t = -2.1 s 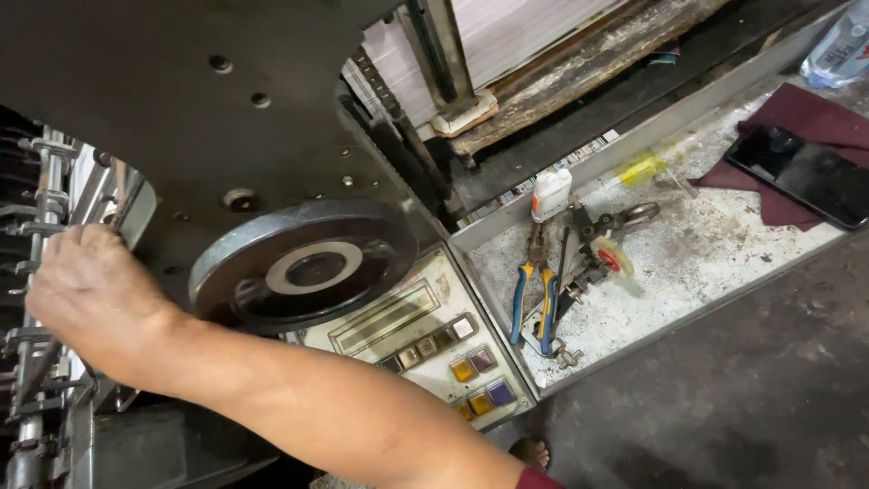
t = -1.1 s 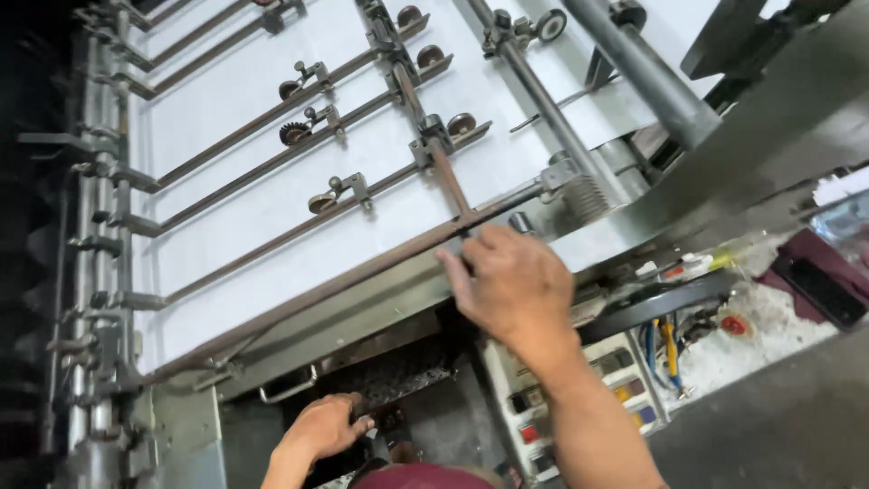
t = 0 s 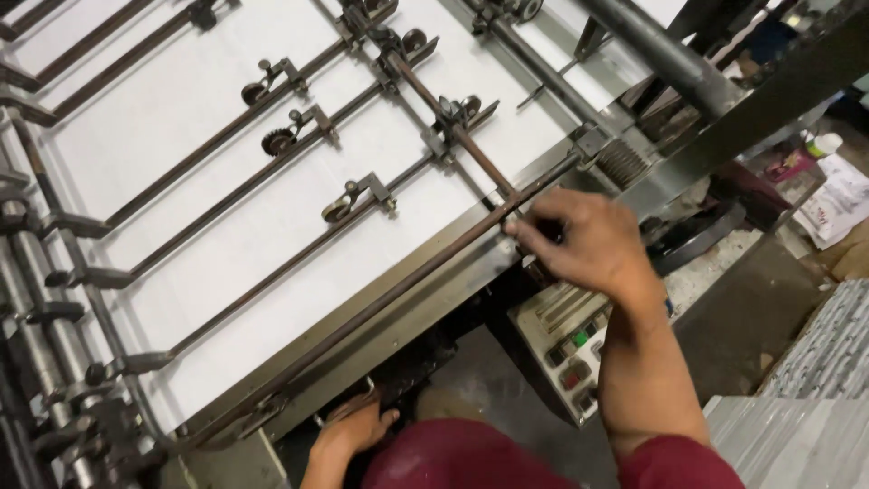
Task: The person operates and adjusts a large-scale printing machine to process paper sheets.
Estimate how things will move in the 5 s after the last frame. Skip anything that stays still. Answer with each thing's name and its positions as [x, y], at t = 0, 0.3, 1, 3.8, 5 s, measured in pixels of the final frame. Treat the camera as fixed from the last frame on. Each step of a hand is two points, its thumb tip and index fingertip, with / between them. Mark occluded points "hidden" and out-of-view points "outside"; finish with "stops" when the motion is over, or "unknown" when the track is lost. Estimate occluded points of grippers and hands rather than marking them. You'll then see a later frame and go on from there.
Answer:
left hand: [394, 414]/[382, 393] [394, 423]/[380, 398] [390, 428]/[374, 405] [380, 449]/[366, 438] [384, 438]/[367, 412]
right hand: [513, 217]/[540, 219] [503, 200]/[529, 207] [506, 202]/[536, 216] unknown

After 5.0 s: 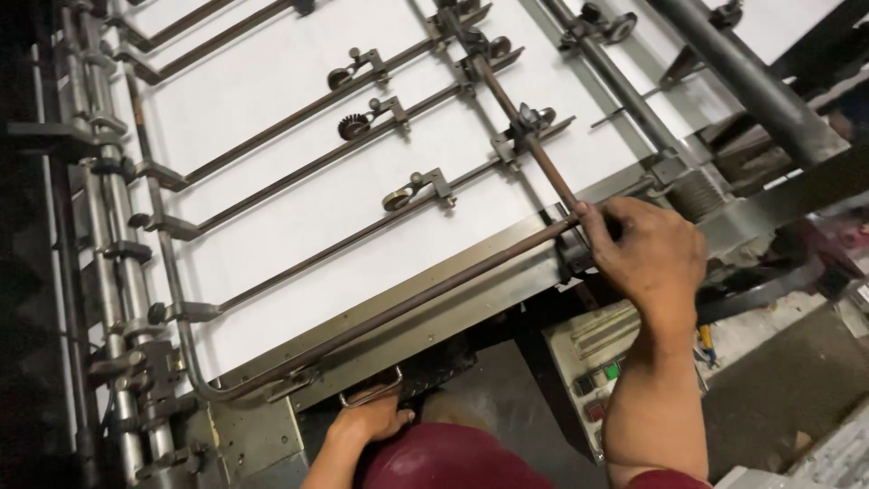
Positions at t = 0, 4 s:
left hand: [412, 416]/[397, 387] [392, 444]/[386, 419]
right hand: [585, 204]/[609, 219] [584, 238]/[589, 254]

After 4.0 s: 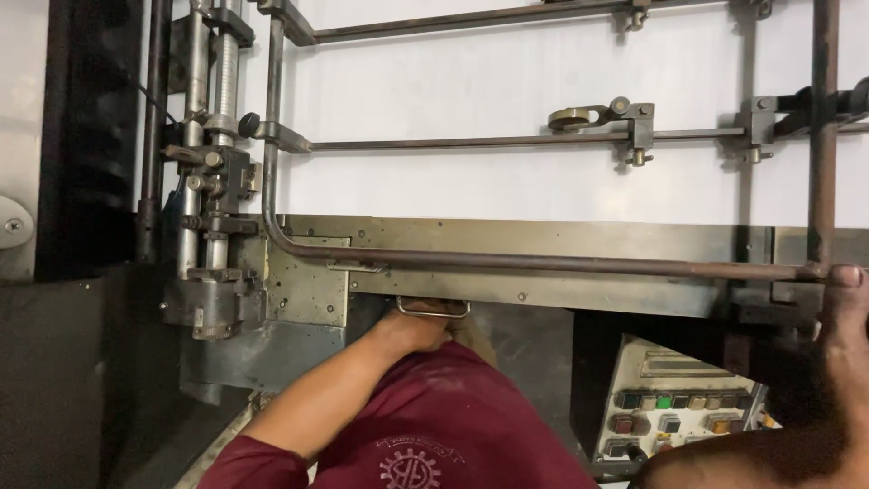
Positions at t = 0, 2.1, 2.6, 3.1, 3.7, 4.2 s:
left hand: [448, 336]/[451, 310] [443, 295]/[449, 271] [466, 289]/[470, 265] [463, 334]/[465, 315] [479, 332]/[490, 293] [492, 331]/[500, 294]

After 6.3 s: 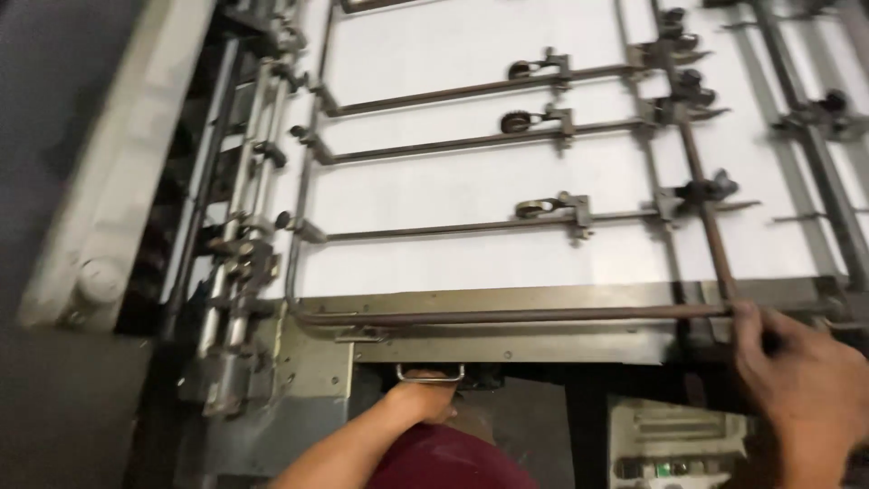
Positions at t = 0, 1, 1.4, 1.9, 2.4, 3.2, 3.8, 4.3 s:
left hand: [455, 416]/[452, 385] [464, 410]/[465, 379] [466, 413]/[470, 378] [456, 412]/[455, 380] stops
right hand: [753, 315]/[762, 327] [804, 342]/[799, 368] [806, 343]/[802, 360] [769, 321]/[772, 334] [755, 331]/[743, 351] [753, 317]/[748, 340] [748, 324]/[743, 350] [758, 323]/[772, 334]

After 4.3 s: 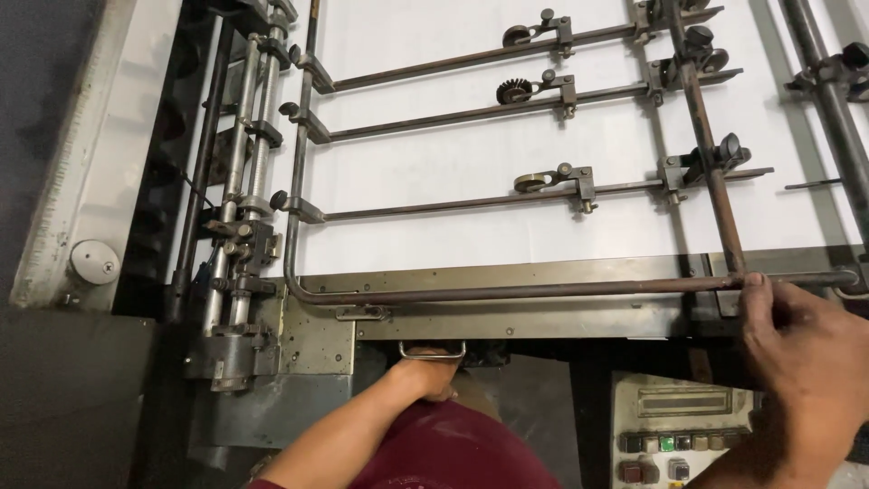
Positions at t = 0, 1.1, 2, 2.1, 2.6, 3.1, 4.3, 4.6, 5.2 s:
left hand: [452, 397]/[451, 362] [457, 396]/[456, 357] [456, 399]/[456, 361] [455, 398]/[455, 361] [457, 401]/[459, 361] [460, 401]/[467, 357] [468, 395]/[472, 356] [463, 400]/[469, 358] [456, 402]/[461, 361]
right hand: [757, 283]/[771, 293] [765, 277]/[782, 300] [766, 281]/[784, 301] [769, 280]/[785, 303] [767, 281]/[783, 299] [782, 281]/[792, 305] [792, 291]/[791, 310] [793, 296]/[792, 310] [771, 280]/[781, 301]

